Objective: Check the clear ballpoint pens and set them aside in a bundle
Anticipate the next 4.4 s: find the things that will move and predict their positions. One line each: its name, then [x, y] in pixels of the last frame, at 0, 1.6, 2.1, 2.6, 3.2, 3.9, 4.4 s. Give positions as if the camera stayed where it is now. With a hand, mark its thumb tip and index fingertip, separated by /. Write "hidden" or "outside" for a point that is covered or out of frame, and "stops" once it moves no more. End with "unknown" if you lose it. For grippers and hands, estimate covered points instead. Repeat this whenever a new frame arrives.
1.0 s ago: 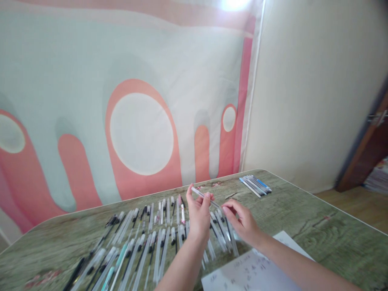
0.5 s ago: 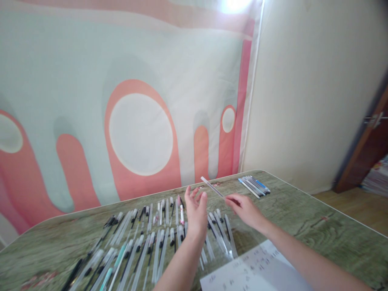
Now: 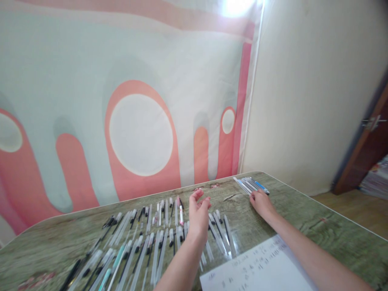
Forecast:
right hand: [251, 196]/[251, 199] [236, 205]/[234, 200] [227, 226]/[230, 225] [232, 228]/[231, 225] [234, 227]/[231, 221] [228, 223]/[228, 217] [227, 227]/[226, 214]

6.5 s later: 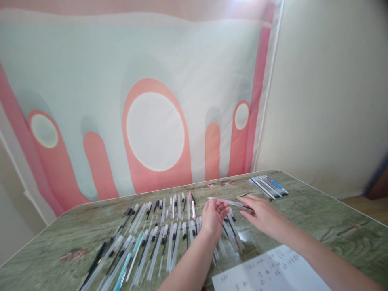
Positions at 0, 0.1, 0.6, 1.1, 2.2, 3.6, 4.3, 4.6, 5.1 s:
clear ballpoint pen with black end: [228, 202] [228, 203] [225, 197] [221, 199] [222, 202] stops
right hand: [243, 210]/[236, 201] [244, 211]/[235, 199] [242, 205]/[240, 183] [241, 208]/[239, 208] [241, 219]/[238, 220] [243, 209]/[239, 207] [242, 209]/[239, 207] [241, 209]/[239, 205] [241, 207]/[240, 203]

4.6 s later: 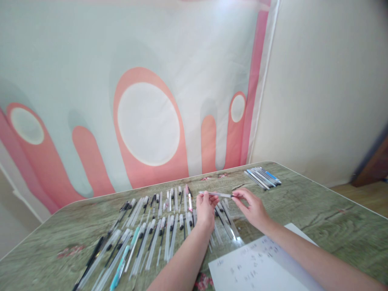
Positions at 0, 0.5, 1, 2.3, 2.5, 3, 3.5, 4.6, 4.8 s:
right hand: [236, 199]/[234, 196] [236, 198]/[234, 194] [235, 197]/[233, 195] [237, 195]/[237, 200] [238, 193]/[239, 204] [239, 192]/[241, 200] stops

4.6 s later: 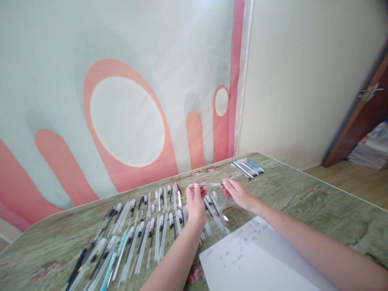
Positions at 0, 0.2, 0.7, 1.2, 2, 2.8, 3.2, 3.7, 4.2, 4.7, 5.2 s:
clear ballpoint pen with black end: [206, 185] [206, 185] [206, 186] [206, 185] [206, 183] [200, 179] [202, 180] [212, 186] [241, 190] [250, 189] [245, 196]
white sheet of paper with handwriting: [256, 256] [256, 256] [256, 256] [256, 256] [256, 256] [281, 251] [291, 235] [279, 229] stops
left hand: [198, 185]/[199, 186] [198, 185]/[199, 187] [198, 185]/[200, 187] [197, 185]/[199, 186] [198, 183]/[200, 183] [191, 178]/[192, 180] [192, 179]/[194, 181] [203, 184]/[204, 186] [228, 197]/[231, 196] [252, 226]/[245, 214] [249, 228]/[243, 215]
right hand: [225, 182]/[225, 191] [224, 183]/[226, 193] [223, 183]/[226, 193] [224, 183]/[225, 191] [224, 182]/[226, 192] [272, 256]/[259, 223] [279, 223]/[268, 201] [266, 215]/[257, 194] [236, 188]/[228, 188] [236, 192]/[237, 195] [234, 200]/[236, 203]

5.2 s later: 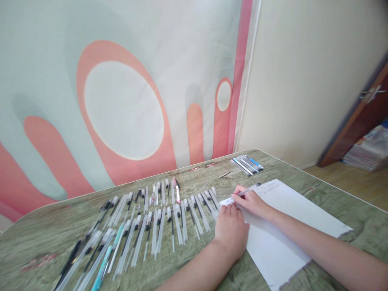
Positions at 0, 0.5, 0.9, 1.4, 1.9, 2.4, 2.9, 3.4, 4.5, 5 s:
clear ballpoint pen with black end: [246, 192] [245, 193] [245, 192] [245, 192] [248, 189] [236, 192] [232, 196] [242, 190] stops
left hand: [248, 224]/[242, 211] [248, 224]/[244, 212] [249, 225]/[243, 212] [249, 225]/[241, 212] [248, 224]/[240, 210] [216, 192]/[214, 194] [211, 191]/[210, 194] [221, 191]/[224, 188] [220, 192]/[223, 192] [217, 187]/[218, 189]
right hand: [234, 196]/[236, 199] [233, 197]/[236, 200] [233, 197]/[236, 199] [234, 197]/[236, 200] [235, 191]/[235, 194] [225, 192]/[225, 188] [224, 195]/[223, 192] [224, 188]/[223, 183] [224, 189]/[226, 186] [227, 184]/[221, 183]

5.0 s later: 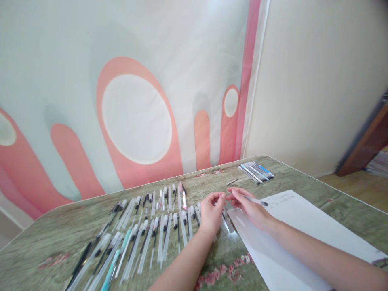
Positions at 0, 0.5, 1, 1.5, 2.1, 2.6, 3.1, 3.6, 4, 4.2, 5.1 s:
clear ballpoint pen with black end: [250, 199] [252, 199] [252, 201] [253, 201] [253, 201] [253, 202] [253, 202] [252, 202] [249, 200] [245, 204] [233, 211]
left hand: [224, 195]/[226, 196] [221, 193]/[225, 195] [223, 195]/[226, 196] [223, 195]/[226, 196] [224, 195]/[227, 196] [224, 194]/[228, 195] [225, 194]/[228, 196] [228, 197]/[228, 194] [217, 190]/[217, 190] [211, 189]/[212, 193] [210, 189]/[211, 194]
right hand: [235, 192]/[229, 190] [237, 194]/[236, 194] [236, 196]/[238, 199] [236, 196]/[238, 200] [236, 196]/[238, 200] [236, 196]/[238, 200] [236, 196]/[238, 200] [236, 196]/[238, 199] [234, 195]/[232, 194] [231, 197]/[226, 195] [228, 205]/[222, 198]

